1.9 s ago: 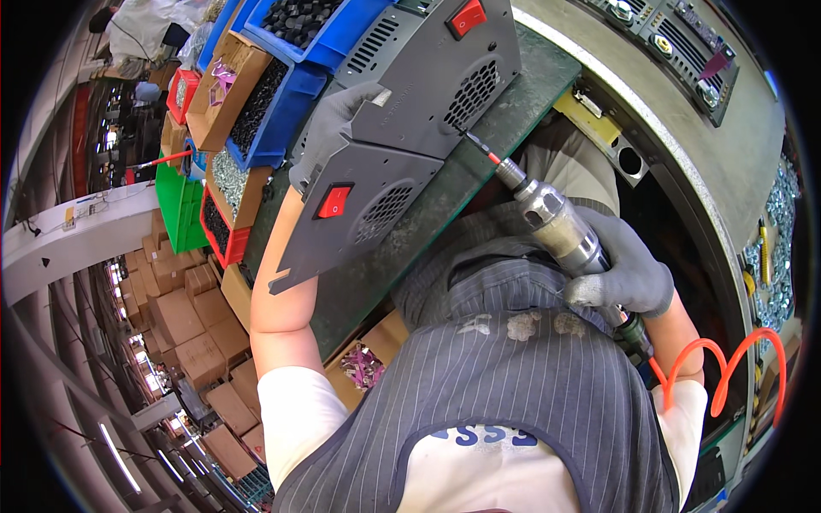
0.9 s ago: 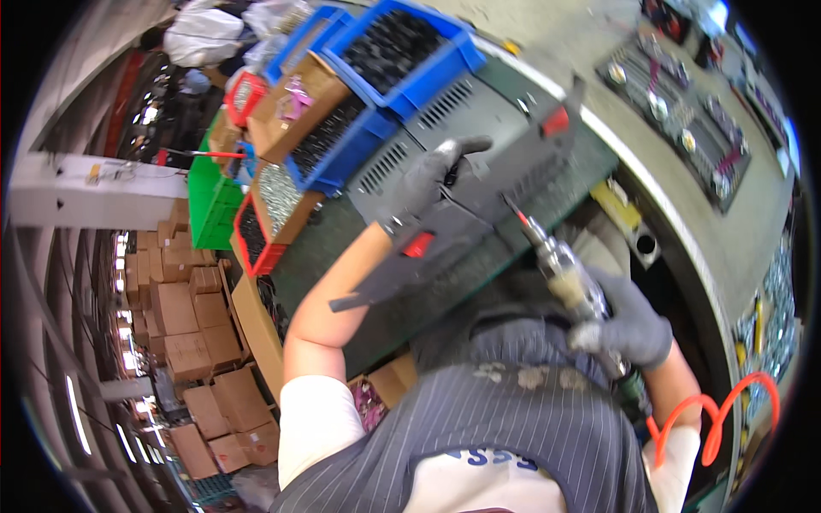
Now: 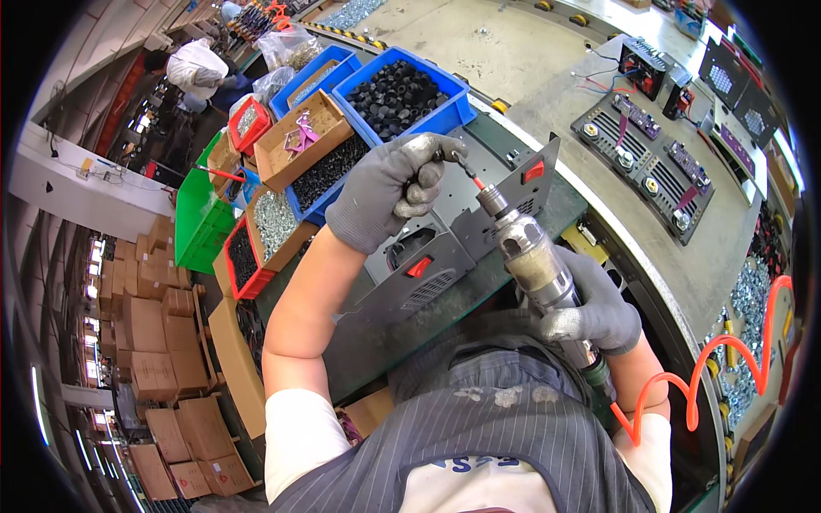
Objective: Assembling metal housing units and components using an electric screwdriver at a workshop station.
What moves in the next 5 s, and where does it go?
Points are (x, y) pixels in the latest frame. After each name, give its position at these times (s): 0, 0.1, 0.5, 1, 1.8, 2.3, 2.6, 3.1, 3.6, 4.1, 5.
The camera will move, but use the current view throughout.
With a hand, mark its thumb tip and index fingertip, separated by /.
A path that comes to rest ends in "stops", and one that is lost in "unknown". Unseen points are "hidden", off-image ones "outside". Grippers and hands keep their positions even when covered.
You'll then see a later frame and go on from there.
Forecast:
pneumatic screwdriver with orange hose: (539, 269) (535, 272) (532, 274) (538, 286) (541, 317) (539, 309) (541, 310) (549, 320) (538, 277) (526, 286) (579, 281)
left hand: (431, 137)/(460, 151) (435, 137)/(463, 155) (442, 139)/(460, 157) (450, 144)/(485, 159) (466, 235)/(471, 234) (471, 239)/(472, 237) (469, 202)/(479, 209) (414, 180)/(431, 181) (423, 141)/(463, 163) (438, 164)/(462, 182) (499, 205)/(501, 201)
right hand: (551, 333)/(526, 273) (544, 337)/(519, 273) (535, 340)/(517, 275) (552, 355)/(521, 294) (542, 348)/(535, 319) (543, 341)/(530, 309) (544, 341)/(534, 307) (550, 350)/(545, 325) (549, 347)/(532, 276) (542, 349)/(512, 282) (581, 310)/(571, 283)

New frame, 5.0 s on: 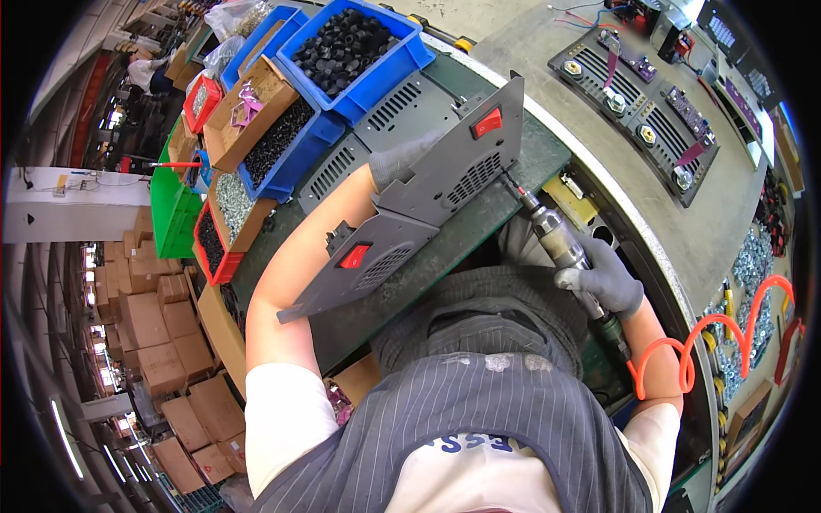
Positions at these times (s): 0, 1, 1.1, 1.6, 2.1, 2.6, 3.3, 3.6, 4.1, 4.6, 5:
pneumatic screwdriver with orange hose: (562, 246) (553, 270) (553, 270) (527, 314) (511, 347) (518, 340) (525, 270) (528, 272) (552, 279) (553, 282) (537, 264)
gray L-shaped metal housing: (363, 259) (384, 236) (387, 235) (364, 248) stops
gray L-shaped metal housing: (455, 160) (496, 129) stops
black cooling fan: (344, 238) (344, 238) (344, 238) (344, 238) (344, 238) (344, 238) (367, 218) (353, 214) (385, 226) (393, 243) (401, 238)
left hand: (463, 159)/(467, 152) (357, 264)/(363, 251) (362, 263)/(366, 249) (381, 302)/(398, 295) (420, 273)/(441, 264) (438, 285)/(457, 280) (368, 225)/(373, 197) (364, 231)/(364, 217) (389, 214)/(403, 222) (394, 215)/(402, 230) (390, 215)/(395, 210)
right hand: (563, 283)/(553, 246) (556, 301)/(547, 270) (556, 301)/(546, 270) (537, 360)/(525, 310) (512, 397)/(504, 339) (519, 391)/(515, 331) (525, 331)/(528, 271) (527, 332)/(531, 275) (548, 340)/(549, 275) (553, 328)/(561, 297) (531, 328)/(540, 264)

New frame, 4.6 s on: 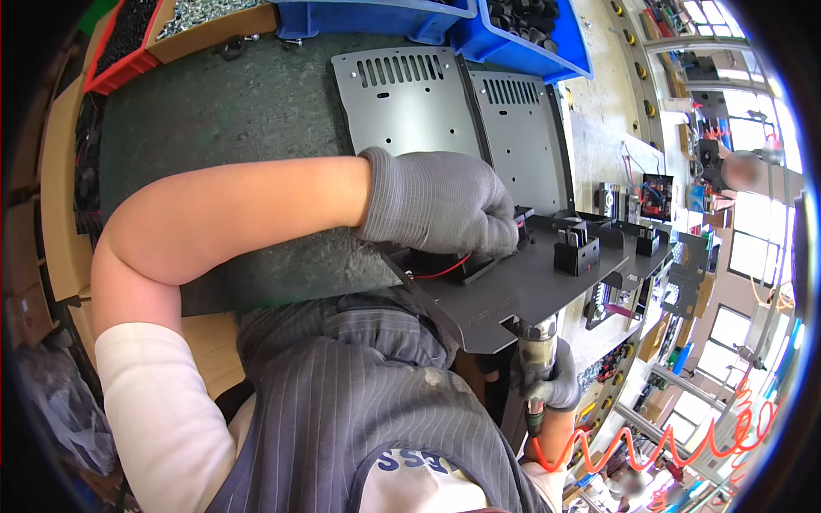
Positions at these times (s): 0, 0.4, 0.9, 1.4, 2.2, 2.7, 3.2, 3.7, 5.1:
pneumatic screwdriver with orange hose: (536, 353) (536, 335) (453, 355) (421, 359) (438, 385) (452, 348) (436, 338) (440, 334) (444, 379)
gray L-shaped metal housing: (488, 269) (488, 269) (488, 269) (488, 269) (488, 269) (456, 210) (452, 206) (454, 202) (461, 200)
black cooling fan: (475, 256) (473, 249) (451, 214) (451, 214) hidden hidden hidden hidden hidden
left hand: (509, 237)/(477, 240) (497, 227)/(477, 208) (329, 154)/(355, 155) (334, 245)/(363, 239) (372, 298)/(379, 291) (397, 254)/(385, 219) (390, 247)/(392, 225) (389, 251)/(396, 218) (411, 298)/(384, 284)
right hand: (534, 392)/(526, 361) (523, 387)/(521, 326) (450, 399)/(441, 343) (423, 411)/(411, 359) (450, 434)/(419, 375) (447, 388)/(437, 339) (430, 381)/(425, 332) (430, 373)/(425, 326) (446, 429)/(427, 370)

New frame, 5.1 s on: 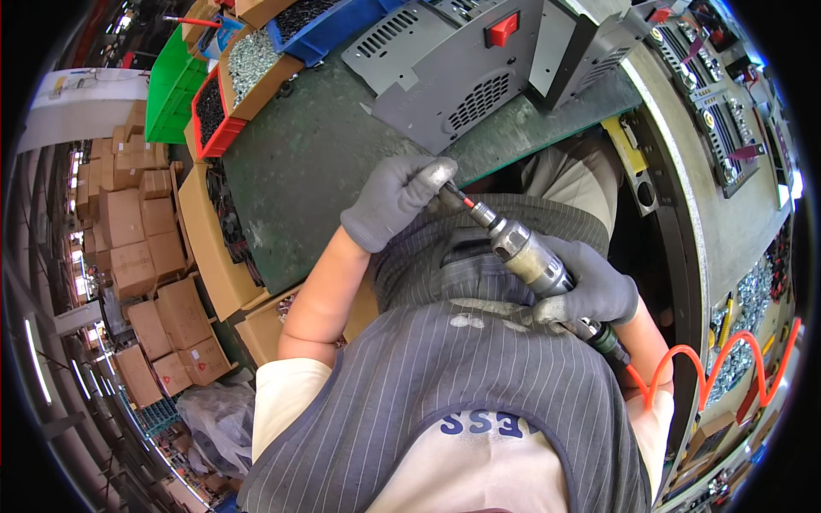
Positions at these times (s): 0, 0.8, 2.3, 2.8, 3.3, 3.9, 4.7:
pneumatic screwdriver with orange hose: (531, 260) (526, 211) (568, 246) (574, 189) (574, 172) (576, 196) (695, 260)
gray L-shaped metal housing: (455, 80) (455, 77) (444, 80) (443, 87) (451, 89) (447, 99) (424, 93)
left hand: (447, 169)/(453, 185) (399, 96)/(419, 93) (471, 172)/(492, 177) (406, 91)/(417, 76) (471, 73)/(479, 79) outside (378, 71)/(400, 63)
right hand: (540, 323)/(519, 260) (532, 286)/(518, 219) (572, 315)/(549, 258) (561, 248)/(556, 199) (570, 232)/(559, 188) (569, 250)/(558, 201) (675, 254)/(671, 258)

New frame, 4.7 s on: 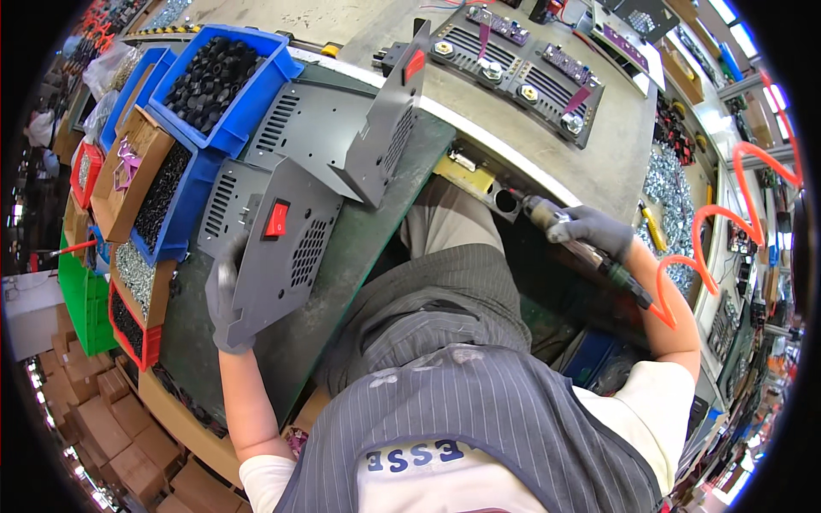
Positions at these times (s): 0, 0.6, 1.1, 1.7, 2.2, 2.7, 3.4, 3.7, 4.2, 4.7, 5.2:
pneumatic screwdriver with orange hose: (573, 237) (551, 220) (500, 219) stops
gray L-shaped metal housing: (276, 244) (276, 241) (229, 334) (241, 349) (249, 348) (249, 348) (237, 340) (239, 365) (224, 366) (215, 386) (215, 386)
gray L-shaped metal housing: (359, 135) (359, 135) (359, 135) (257, 99) (266, 236) (266, 236) (266, 236) (266, 236) (266, 236) (266, 236) (293, 207)
black cooling fan: hidden hidden hidden (177, 397) (176, 403) (180, 395) (186, 385) (189, 404) (185, 391) (191, 386) (191, 386)
vented front panel with circuit board: (559, 92) (559, 92) (559, 92) (559, 92) (559, 92) (559, 92) outside (181, 240) (186, 283) (188, 275) (188, 275)
vented front panel with circuit board: (480, 47) (480, 47) (480, 47) (480, 47) (480, 47) (480, 47) (480, 47) (480, 47) (480, 47) (480, 47) (443, 31)
left hand: (229, 261)/(242, 238) (282, 301)/(266, 285) (169, 396)/(164, 355) (225, 385)/(198, 373) (175, 434)/(154, 418) (183, 393)/(161, 378) (234, 356)/(203, 330) (233, 388)/(206, 363) (232, 366)/(204, 340) (315, 236)/(297, 191) (289, 224)/(273, 180)
right hand: (556, 238)/(558, 239) (541, 204)/(532, 217) (475, 202)/(467, 178) (342, 53)/(349, 10) (419, 80)/(401, 22) (586, 109)/(580, 115) (699, 82)/(675, 30) (187, 229)/(164, 198) (190, 294)/(165, 259) (539, 44)/(531, 54) (467, 21)/outside

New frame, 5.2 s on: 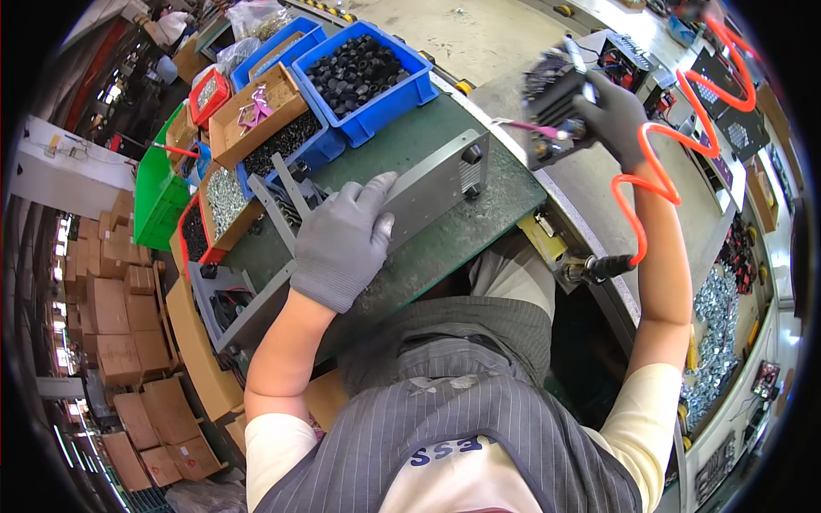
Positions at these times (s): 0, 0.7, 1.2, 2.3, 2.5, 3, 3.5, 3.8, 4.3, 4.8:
pneumatic screwdriver with orange hose: (591, 269) (591, 269) (591, 269) (566, 279) (563, 275) (545, 282) (561, 280) (584, 293) (500, 307) (497, 313)
gray L-shaped metal housing: (398, 205) (391, 210) (389, 205) (379, 217) stops
vented front panel with circuit board: (561, 105) (445, 106) (442, 108) (457, 112) stops
left hand: (390, 217)/(391, 178) (396, 217)/(390, 189) (396, 216)/(391, 188) (207, 234)/(202, 227) (202, 237)/(205, 231) (177, 231)/(182, 225) (356, 320)/(368, 311) (433, 263)/(436, 253) (408, 264)/(408, 257) (418, 227)/(445, 243)
right hand: (582, 102)/(582, 77) (473, 98)/(452, 71) (455, 107)/(438, 78) (589, 283)/(595, 264) (588, 285)/(591, 257) (579, 296)/(565, 277) (576, 293)/(570, 285) (607, 309)/(597, 293) (525, 342)/(515, 301) (525, 369)/(499, 312)

